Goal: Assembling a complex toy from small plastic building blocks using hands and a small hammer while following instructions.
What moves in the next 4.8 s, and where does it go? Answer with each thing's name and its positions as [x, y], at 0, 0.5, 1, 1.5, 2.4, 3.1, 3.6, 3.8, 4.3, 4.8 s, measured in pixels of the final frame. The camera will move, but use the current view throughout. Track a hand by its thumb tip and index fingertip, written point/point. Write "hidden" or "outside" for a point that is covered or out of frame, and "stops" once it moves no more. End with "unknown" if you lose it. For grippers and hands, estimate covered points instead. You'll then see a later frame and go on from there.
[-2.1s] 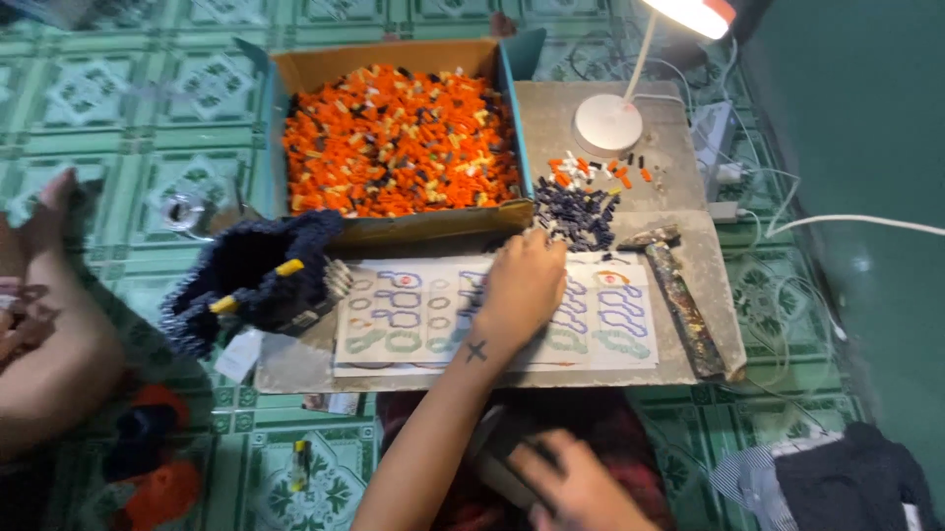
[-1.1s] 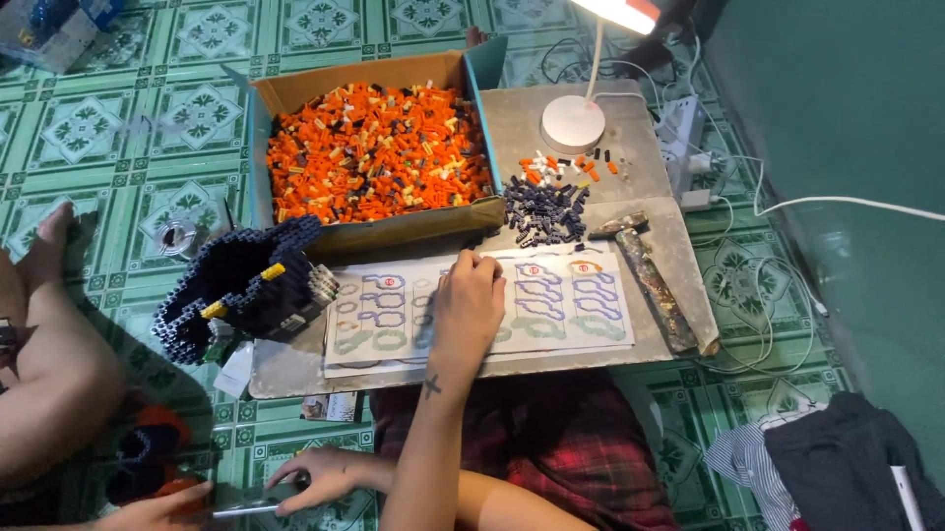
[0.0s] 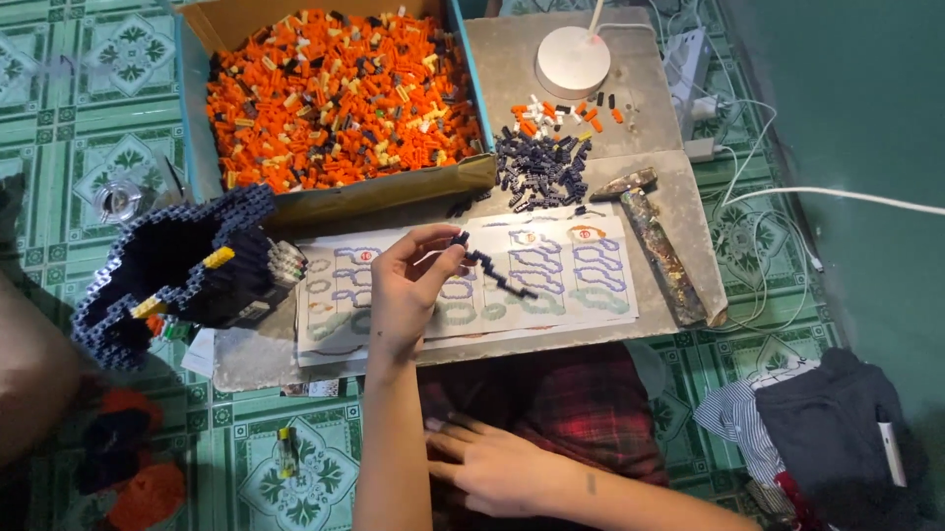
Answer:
zigzag strip of navy blocks: [492, 270] [494, 288] [501, 306] [505, 283] [495, 270] [496, 279] [522, 271] [522, 271] [518, 270] [508, 267]
left hand: [461, 249]/[459, 233] [467, 265]/[467, 253] [482, 293]/[483, 280] [484, 269]/[485, 261] [469, 253]/[481, 239] [481, 271]/[484, 253] [506, 272]/[497, 263] [507, 271]/[498, 263] [505, 272]/[495, 264] [497, 272]/[495, 261]
right hand: [457, 491]/[423, 465] [557, 364]/[546, 351] [517, 331]/[515, 312] [516, 301]/[519, 284] [547, 197]/[540, 184] [549, 187]/[551, 180] [537, 249]/[536, 242] [543, 252]/[535, 246] [534, 257]/[533, 249] [522, 263]/[522, 257]

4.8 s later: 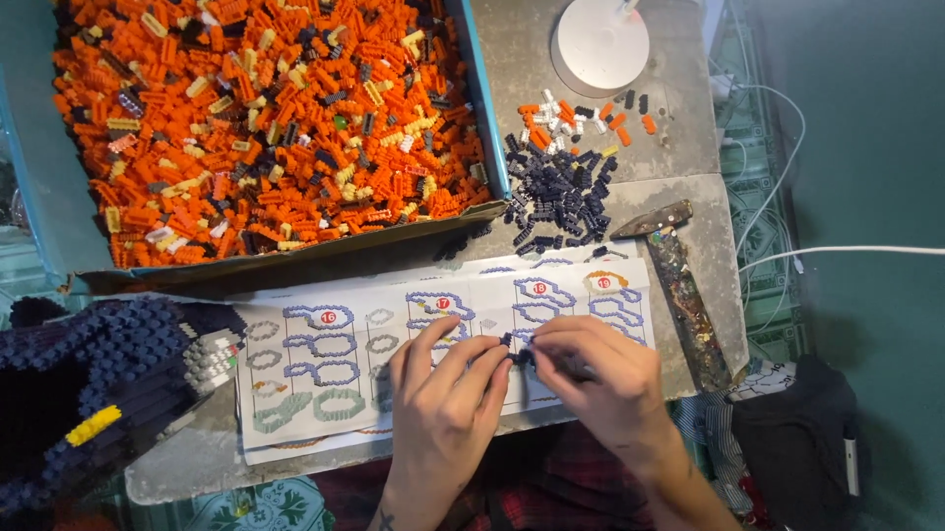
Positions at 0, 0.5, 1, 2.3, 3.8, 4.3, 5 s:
left hand: [504, 360]/[503, 348] [501, 358]/[502, 347] [499, 358]/[499, 348] [503, 358]/[504, 349] [494, 339]/[481, 311] [495, 342]/[489, 325] [516, 365]/[510, 342]
right hand: [537, 349]/[539, 344] [519, 350]/[523, 347] [517, 351]/[521, 347] [522, 362]/[520, 347] [563, 320]/[568, 294] [559, 247]/[553, 229] [551, 351]/[543, 341]

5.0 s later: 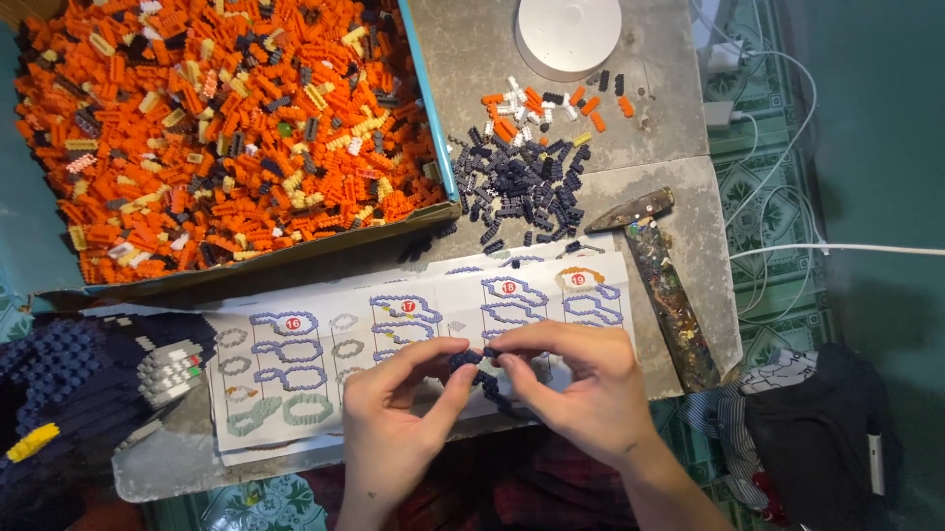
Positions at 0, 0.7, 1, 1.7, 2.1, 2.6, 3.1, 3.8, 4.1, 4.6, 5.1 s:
small navy block: hidden hidden hidden hidden hidden hidden hidden [505, 230] [512, 268] [523, 328] [512, 329]
left hand: [473, 371]/[468, 347] [472, 364]/[459, 347] [477, 365]/[468, 350] [441, 334]/[442, 312] [456, 356]/[448, 324] [458, 352]/[453, 319] [453, 354]/[452, 320] [453, 356]/[452, 329] [463, 362]/[460, 336] [477, 369]/[464, 343] [474, 371]/[462, 350]
right hand: [504, 357]/[495, 347] [490, 360]/[487, 350] [490, 365]/[488, 355] [525, 375]/[524, 354] [508, 386]/[508, 375] [527, 270]/[529, 246] [511, 225]/[504, 216] [499, 234]/[503, 228] [539, 327]/[534, 316] [532, 338]/[529, 325] [524, 341]/[518, 330]

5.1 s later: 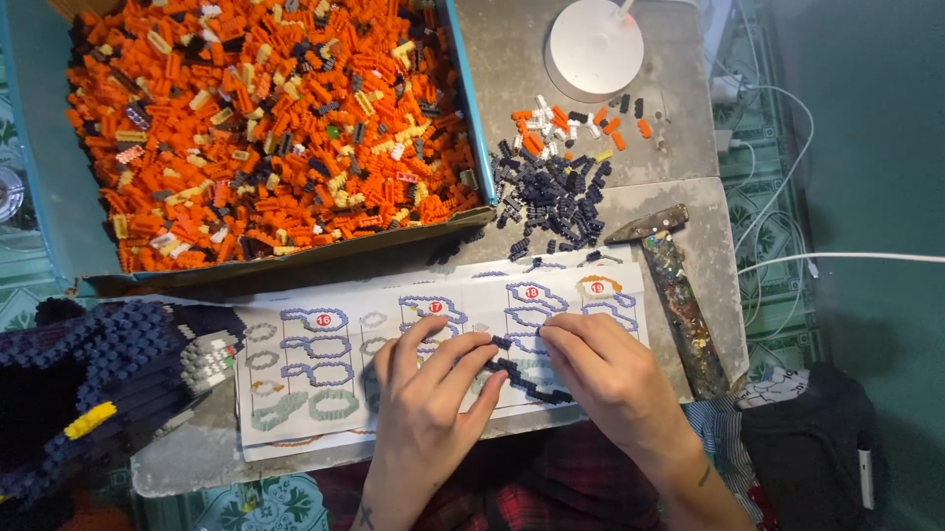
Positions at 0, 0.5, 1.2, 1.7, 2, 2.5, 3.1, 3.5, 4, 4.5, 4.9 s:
small navy block: [540, 332] [536, 331] [508, 342] [507, 343] [506, 344] hidden hidden hidden hidden hidden hidden
small navy block: hidden hidden hidden hidden hidden hidden hidden hidden hidden [550, 255] [560, 326]
left hand: [502, 372]/[491, 351] [500, 371]/[495, 353] [500, 369]/[493, 346] [498, 369]/[493, 347] [494, 369]/[493, 349] [498, 370]/[494, 346] [486, 364]/[491, 339] stops
right hand: [551, 344]/[546, 333] [545, 344]/[541, 336] [525, 347]/[518, 343] [528, 347]/[521, 354] [529, 350]/[525, 357] [545, 357]/[532, 336] [533, 397]/[526, 379] [561, 306]/[562, 287] [519, 252]/[516, 241] [561, 260]/[557, 246] [561, 339]/[569, 326]

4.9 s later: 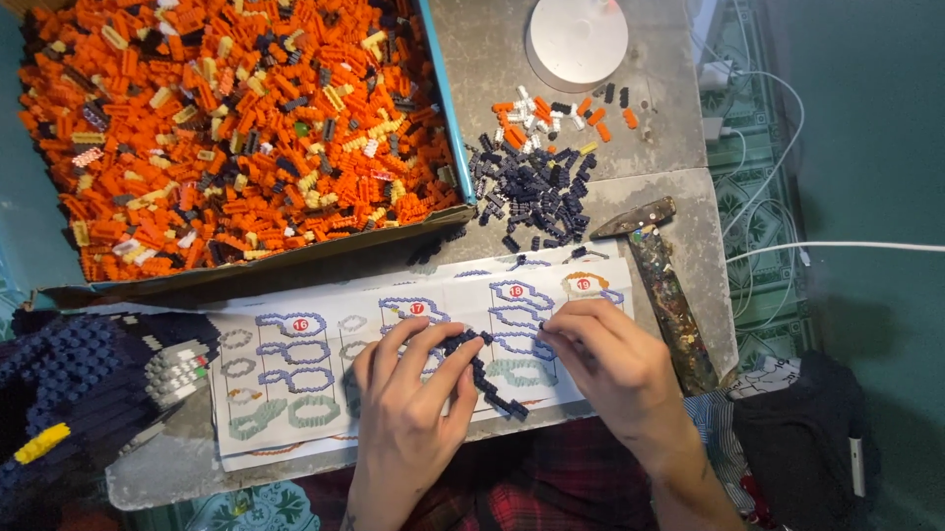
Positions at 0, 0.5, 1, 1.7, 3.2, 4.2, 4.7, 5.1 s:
zigzag strip of navy blocks: [481, 378] [488, 375] [485, 372] [485, 373] [482, 378] [478, 374] [471, 374] [474, 354]
small navy block: [542, 327] [519, 336] [489, 338] [486, 339] [487, 341] [487, 341] hidden hidden
left hand: [464, 371]/[478, 346] [473, 371]/[480, 345] [472, 369]/[477, 347] [471, 369]/[476, 348] [468, 371]/[475, 349] [467, 372]/[475, 350] [456, 371]/[472, 345] [485, 372]/[485, 342]
right hand: [544, 341]/[551, 328] [525, 351]/[521, 339] [502, 340]/[500, 336] [500, 341]/[498, 336] [498, 352]/[497, 345] [501, 352]/[503, 351] [567, 359]/[560, 340] [560, 347]/[555, 335]

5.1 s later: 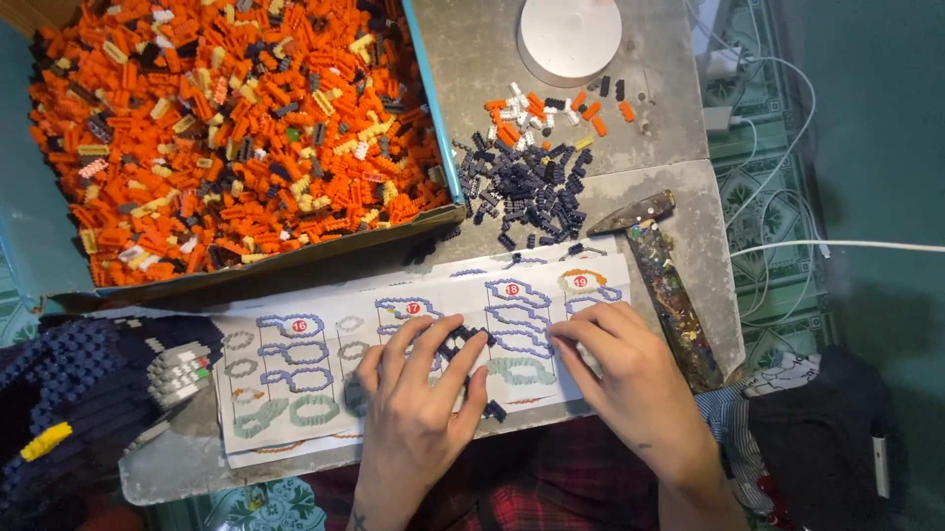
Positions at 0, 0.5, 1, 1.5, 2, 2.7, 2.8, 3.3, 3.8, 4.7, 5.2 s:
small navy block: [517, 257] [517, 257] [518, 253] [544, 306] [528, 312] [542, 312] [538, 315] [492, 336] stops
right hand: [557, 344]/[552, 331] [537, 275]/[536, 258] [521, 263]/[519, 248] [549, 326]/[547, 315] [534, 332]/[532, 319] [540, 326]/[547, 319] [536, 332]/[542, 322] [506, 350]/[504, 341] stops

